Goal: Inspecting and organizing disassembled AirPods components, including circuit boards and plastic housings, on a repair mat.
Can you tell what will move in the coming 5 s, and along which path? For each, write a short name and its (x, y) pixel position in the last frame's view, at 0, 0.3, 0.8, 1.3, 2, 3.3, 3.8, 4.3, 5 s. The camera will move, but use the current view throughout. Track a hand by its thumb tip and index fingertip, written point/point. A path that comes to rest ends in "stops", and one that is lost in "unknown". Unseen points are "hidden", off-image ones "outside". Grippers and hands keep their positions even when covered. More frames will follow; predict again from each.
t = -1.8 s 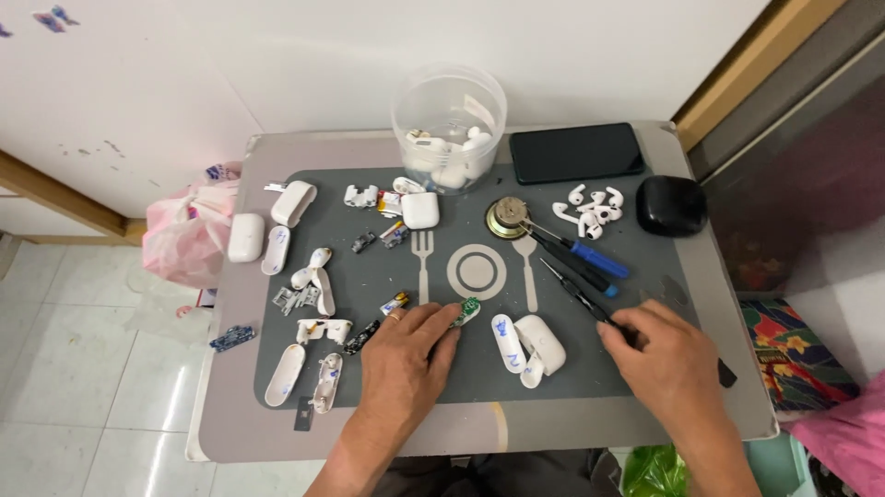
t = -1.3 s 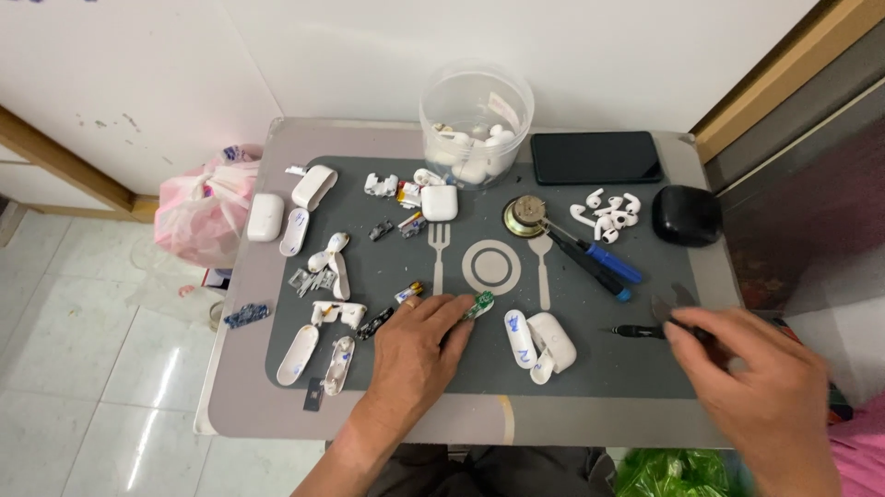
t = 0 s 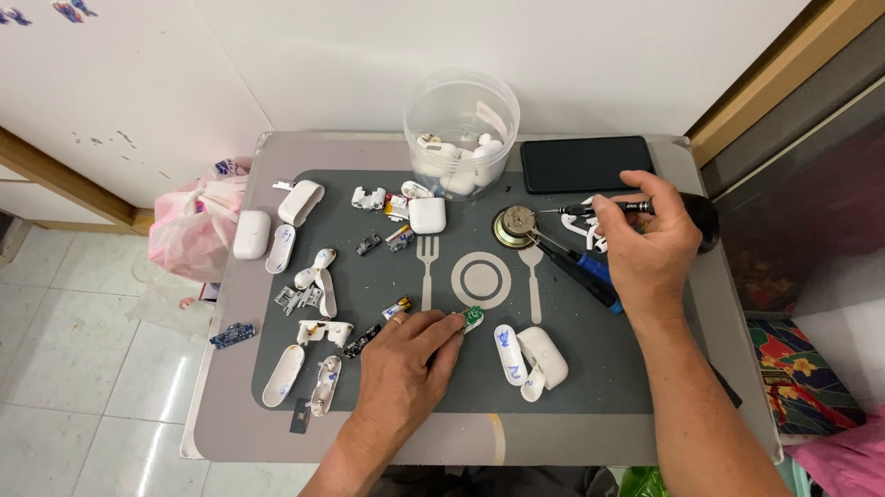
black precision screwdriver: (603, 208) (597, 211) (600, 224) (534, 283) (529, 283) (506, 312) (508, 312) (495, 300) (503, 305)
right hand: (600, 198)/(619, 177) (596, 201)/(613, 178) (600, 209)/(621, 181) (538, 272)/(544, 236) (527, 273)/(533, 240) (511, 306)/(498, 285) (493, 303)/(485, 296) (466, 300)/(472, 288) (504, 311)/(446, 253)

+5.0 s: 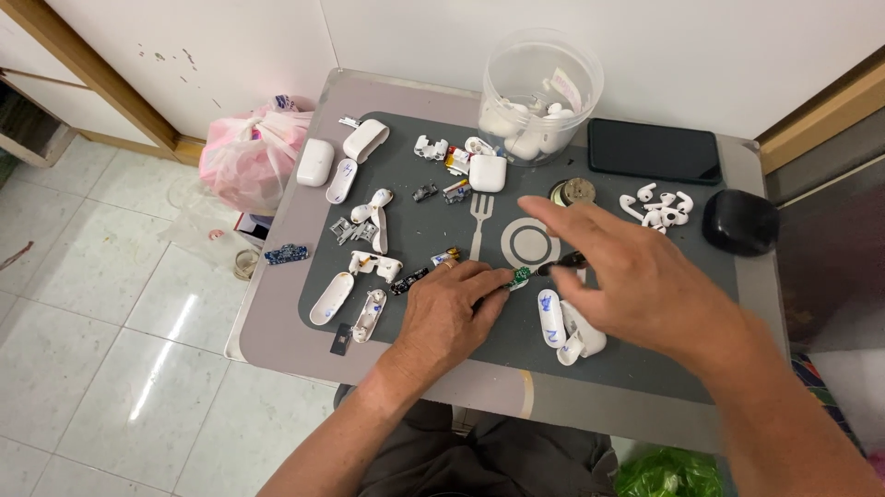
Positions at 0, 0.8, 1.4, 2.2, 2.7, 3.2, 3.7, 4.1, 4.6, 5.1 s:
black precision screwdriver: (568, 262) (562, 262) (557, 262) (566, 266) (561, 258) (559, 260) (650, 214) (688, 159) (663, 174) (644, 179)
right hand: (565, 271)/(522, 203) (537, 254)/(523, 233) (532, 262)/(520, 218) (546, 261)/(518, 224) (545, 271)/(521, 204) (537, 261)/(518, 223) (616, 217)/(630, 156) (692, 137)/(728, 100) (670, 155)/(692, 125) (645, 161)/(666, 131)

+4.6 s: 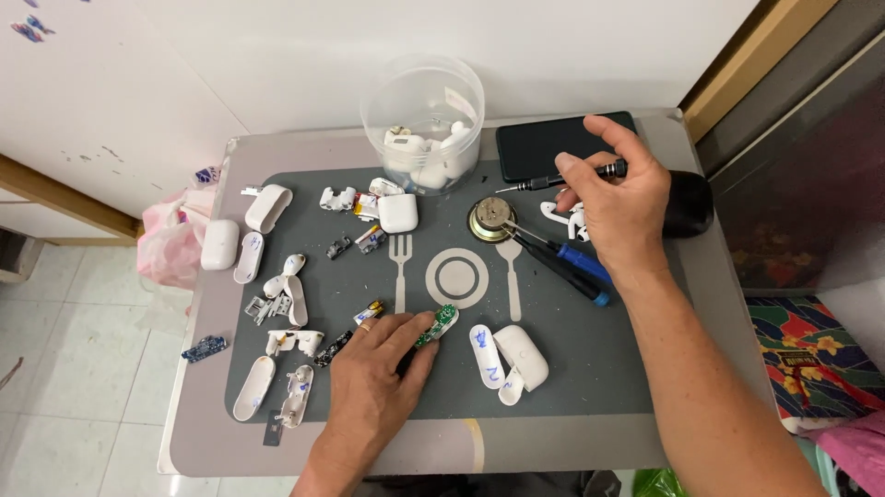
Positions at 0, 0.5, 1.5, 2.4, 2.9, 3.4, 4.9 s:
black precision screwdriver: (564, 178) (547, 187) (565, 180) stops
left hand: (433, 341)/(432, 316) (434, 338)/(431, 315) (433, 340)/(420, 305) (414, 336)/(403, 291) (417, 338)/(411, 297) (424, 351)/(435, 325) (501, 226)/(501, 201)
right hand: (563, 158)/(581, 121) (541, 170)/(555, 133) (557, 160)/(575, 129) (564, 154)/(580, 122) (560, 155)/(577, 127) (563, 161)/(579, 135) (570, 171)/(581, 113)

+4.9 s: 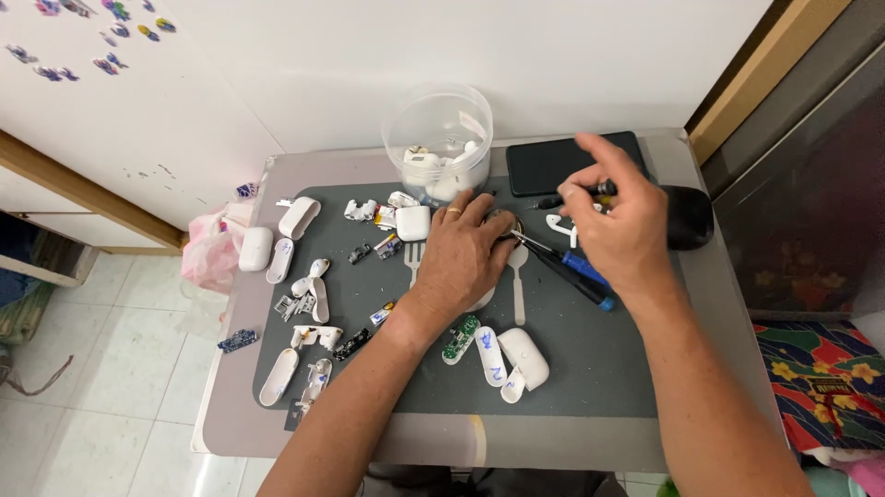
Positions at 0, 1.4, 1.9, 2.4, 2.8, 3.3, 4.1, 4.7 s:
black precision screwdriver: (574, 196) (578, 190) (577, 277) (576, 359) (541, 359) (518, 353) stops
green circuit board on white housing: (460, 338) (460, 338) (460, 338) (447, 328) (424, 335) stops
white case lid with blue writing: (491, 356) (491, 356) (491, 356) (491, 356) (491, 356) (475, 358) (478, 352) (470, 365)
left hand: (512, 241)/(512, 217) outside (463, 417)/(472, 387) (417, 346)/(436, 321) (417, 365)/(421, 354) (486, 387)/(471, 401) (472, 393)/(476, 385) (468, 396)/(461, 413)
right hand: (573, 189)/(580, 137) (594, 170)/(604, 130) (633, 261)/(635, 239) (599, 359)/(591, 335) (565, 383)/(570, 369) (525, 386)/(524, 372) (523, 404)/(523, 399) (525, 405)/(523, 390)

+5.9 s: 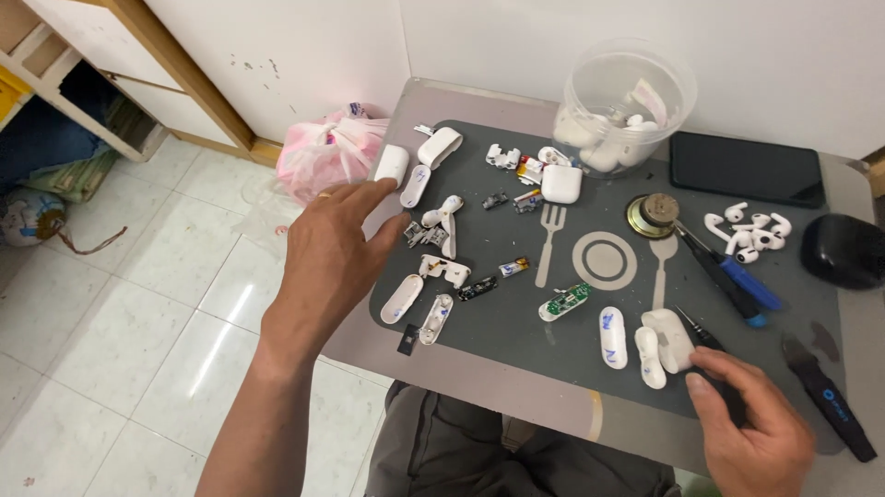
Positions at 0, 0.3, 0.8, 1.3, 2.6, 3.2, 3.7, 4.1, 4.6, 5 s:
small silver metal hinge: (415, 233) (415, 233) (415, 233) hidden (540, 347) (548, 345) (553, 352) (552, 354) stops
left hand: (402, 221)/(396, 187) (409, 263)/(395, 232) (389, 294)/(398, 275) (413, 223)/(391, 240) (531, 355)/(534, 361) (531, 350)/(550, 348) (538, 359)/(549, 348) (540, 366)/(550, 353) (525, 366)/(550, 334) (535, 375)/(552, 333)
right hand: (696, 370)/(699, 354) (694, 367)/(696, 351) (704, 366)/(708, 349) (711, 358)/(711, 348) (556, 360)/(542, 349) (561, 358)/(550, 353) (564, 360)/(554, 353) (564, 362)/(554, 354) (561, 362)/(552, 358) (558, 363)/(549, 362)

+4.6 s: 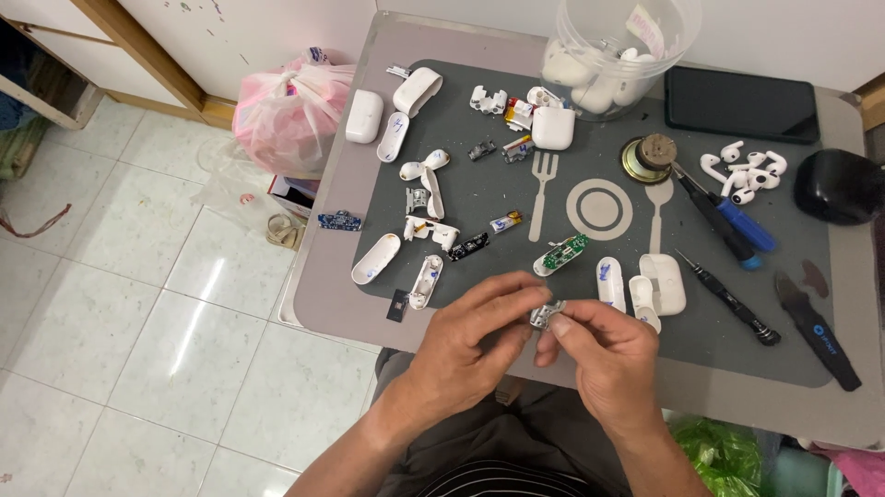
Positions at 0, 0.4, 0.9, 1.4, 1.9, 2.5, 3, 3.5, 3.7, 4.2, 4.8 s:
left hand: (521, 327)/(547, 292) (532, 336)/(549, 291) (543, 319)/(539, 320) (537, 299)/(530, 332) (527, 309)/(542, 308) (527, 323)/(541, 312) (532, 329)/(543, 310) (525, 322)/(541, 305) (528, 326)/(541, 305) (527, 326)/(542, 303) (533, 335)/(542, 310)

